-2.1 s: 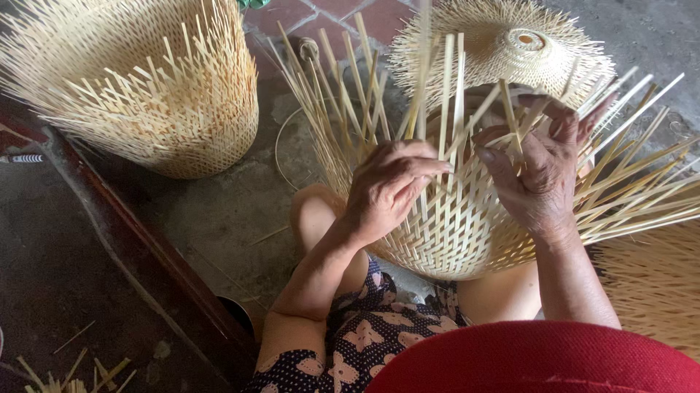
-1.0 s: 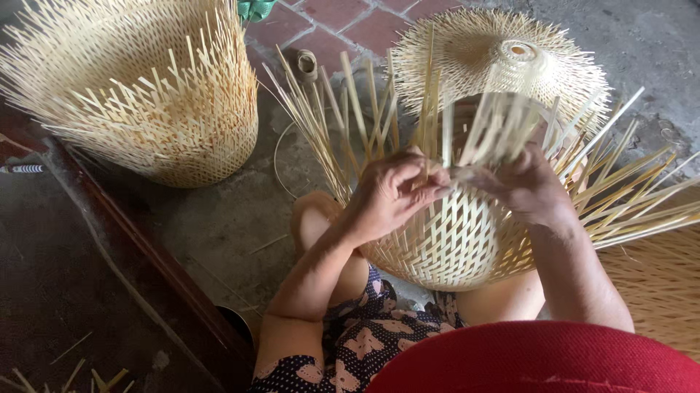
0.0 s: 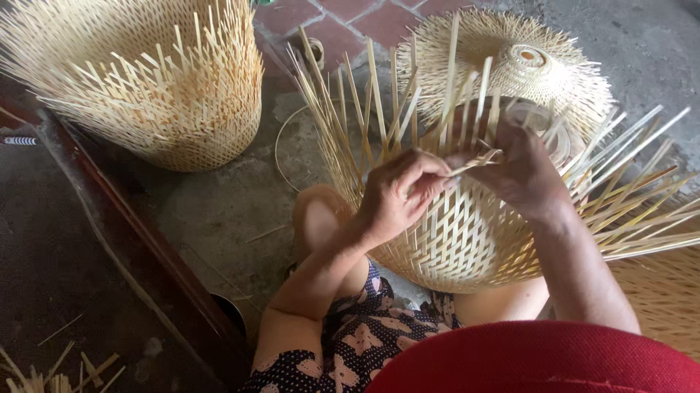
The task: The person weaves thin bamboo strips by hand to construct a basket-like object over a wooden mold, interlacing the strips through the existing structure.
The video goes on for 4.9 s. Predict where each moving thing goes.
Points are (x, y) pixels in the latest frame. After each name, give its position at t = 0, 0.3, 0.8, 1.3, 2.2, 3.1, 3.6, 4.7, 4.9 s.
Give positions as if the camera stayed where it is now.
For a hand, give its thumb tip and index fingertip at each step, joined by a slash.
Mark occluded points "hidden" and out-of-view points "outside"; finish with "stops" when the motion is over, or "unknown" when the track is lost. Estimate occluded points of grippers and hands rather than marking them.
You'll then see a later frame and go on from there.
partly woven bamboo basket with long loose strips: (459, 227) (454, 225) (457, 221) (488, 203) (455, 218) (456, 230) stops
left hand: (452, 177)/(442, 177) (438, 162)/(441, 144) (407, 159)/(395, 130) (442, 156)/(411, 103) (423, 173)/(413, 132) (449, 184)/(438, 126) (450, 189)/(444, 172) (452, 185)/(450, 168) (463, 185)/(454, 175)
right hand: (454, 164)/(455, 151) (456, 157)/(474, 147) (498, 161)/(502, 141) (603, 129)/(589, 128) (513, 147)/(518, 138) (475, 155)/(481, 155) (482, 158)/(484, 155) (493, 144)/(509, 137) (478, 161)/(483, 118)

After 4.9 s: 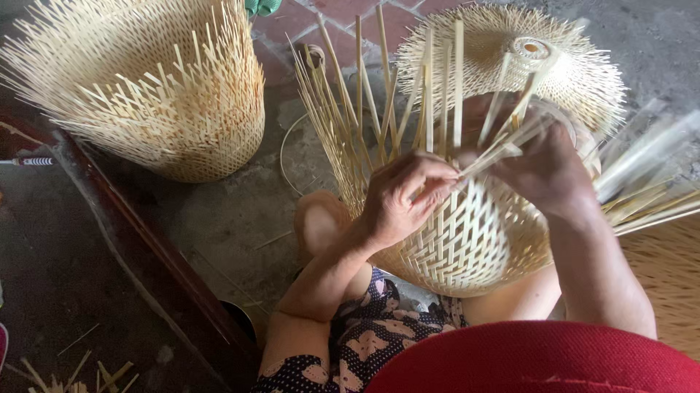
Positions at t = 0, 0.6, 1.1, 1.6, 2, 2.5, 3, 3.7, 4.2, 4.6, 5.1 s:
partly woven bamboo basket with long loose strips: (462, 229) (460, 230) (463, 230) (462, 227) (452, 221) (448, 222) (459, 226) (474, 230) (473, 234) stops
left hand: (462, 184)/(451, 175) (453, 179)/(443, 156) (455, 178)/(446, 174) (456, 167)/(454, 135) (426, 166)/(421, 135) (399, 156)/(396, 149) (437, 169)/(431, 141) (454, 192)/(446, 189) (452, 183)/(446, 171) (462, 180)/(452, 174) (445, 167)/(439, 166)
right hand: (474, 161)/(475, 119) (486, 153)/(499, 144) (471, 179)/(471, 141) (471, 159)/(488, 150) (439, 160)/(460, 152) (474, 160)/(500, 133) (500, 152)/(522, 97) (494, 159)/(505, 143) (485, 168)/(498, 138) (470, 157)/(468, 120) (474, 139)/(485, 116)

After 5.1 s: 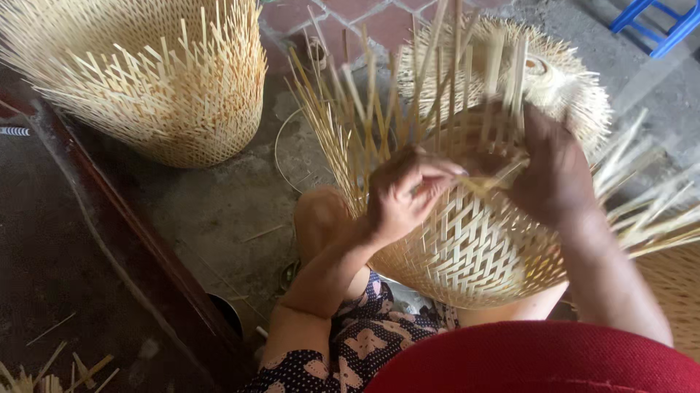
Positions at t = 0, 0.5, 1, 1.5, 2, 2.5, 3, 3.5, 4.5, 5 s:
partly woven bamboo basket with long loose strips: (472, 238) (466, 230) (466, 227) (480, 231) (457, 170) (461, 236) (462, 243) (458, 255) (473, 246) (464, 243)
left hand: (456, 169)/(452, 168) (436, 151)/(438, 133) (409, 154)/(400, 143) (442, 144)/(432, 136) (379, 18)/(355, 24) (461, 174)/(459, 150) (487, 192)/(494, 174) (492, 215)/(485, 204) (495, 199)/(486, 191) (463, 180)/(470, 146)
right hand: (487, 144)/(500, 123) (477, 143)/(490, 126) (578, 159)/(569, 150) (540, 169)/(545, 144) (596, 31)/(616, 54) (543, 176)/(545, 148) (518, 177)/(531, 163) (518, 177)/(524, 159) (518, 182)/(523, 162) (469, 195)/(505, 175)

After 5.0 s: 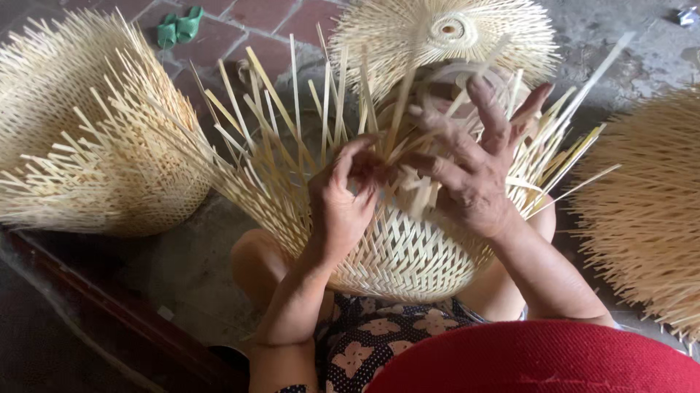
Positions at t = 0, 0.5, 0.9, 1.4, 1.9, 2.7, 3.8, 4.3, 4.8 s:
left hand: (386, 172)/(375, 140) (382, 172)/(376, 142) (340, 167)/(308, 134) (354, 183)/(331, 148) (334, 178)/(320, 155) (357, 172)/(337, 155) (380, 179)/(366, 152) (386, 187)/(378, 172) (394, 193)/(382, 190)
right hand: (397, 184)/(417, 157) (394, 164)/(402, 149) (398, 157)/(394, 139) (409, 161)/(410, 156) (426, 139)/(428, 116) (428, 139)/(436, 115) (424, 155)/(426, 117) (413, 166)/(412, 134) (398, 156)/(390, 117)

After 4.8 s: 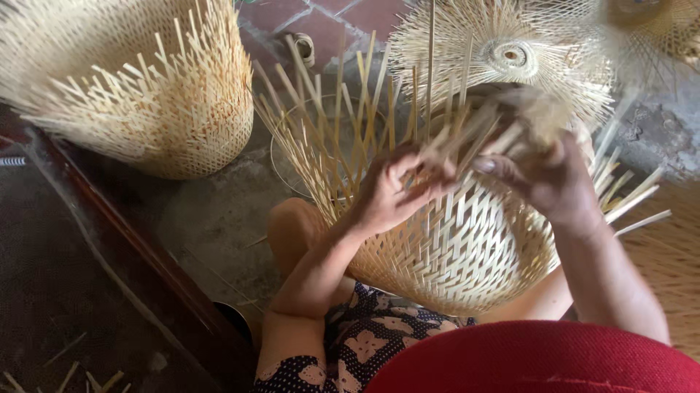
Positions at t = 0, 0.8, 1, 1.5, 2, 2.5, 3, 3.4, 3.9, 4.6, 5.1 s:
partly woven bamboo basket with long loose strips: (459, 240) (457, 244) (454, 247) (458, 244) (448, 233) (405, 195) (337, 140) (348, 114) (345, 143) (366, 150) (365, 152)
left hand: (455, 194)/(447, 187) (460, 182)/(455, 181) (445, 169)/(440, 155) (449, 170)/(448, 153) (371, 140)/(350, 116) (249, 84)/(244, 82) (140, 78)/(141, 83) (87, 79)/(86, 84) (106, 63)/(101, 66) (134, 73)/(126, 73) (147, 63)/(134, 60)
right hand: (475, 158)/(481, 118) (472, 153)/(477, 118) (479, 159)/(492, 135) (470, 155)/(467, 131) (466, 148)/(466, 124) (588, 62)/(637, 44) (432, 9)/outside outside (571, 31)/(552, 22) (556, 70)/(539, 66) (532, 72)/(539, 65)

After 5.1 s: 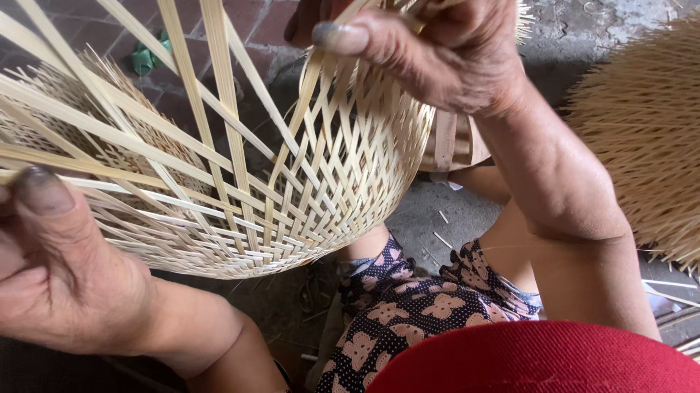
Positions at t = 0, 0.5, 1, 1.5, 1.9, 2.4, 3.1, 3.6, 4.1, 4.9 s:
partly woven bamboo basket with long loose strips: (268, 180) (388, 190) (404, 97) (375, 165) (407, 197) (395, 217) (423, 187) (430, 184) (421, 224) (411, 215)
left hand: (41, 200)/(29, 203) (268, 164)/(256, 160) (269, 21)/(261, 14) (287, 157)/(282, 153) (375, 178)/(370, 180) (399, 166)/(396, 168) (374, 157)/(369, 165) (308, 97)/(305, 99) (408, 169)/(395, 155) (451, 188)/(438, 156)
right hand: (366, 42)/(370, 31) (501, 21)/(505, 6) (536, 33)/(544, 4) (476, 88)/(481, 50) (461, 147)/(468, 141) (501, 127)/(499, 128) (531, 145)/(541, 137) (519, 133)/(526, 125) (504, 134)/(506, 135) (467, 154)/(481, 136)

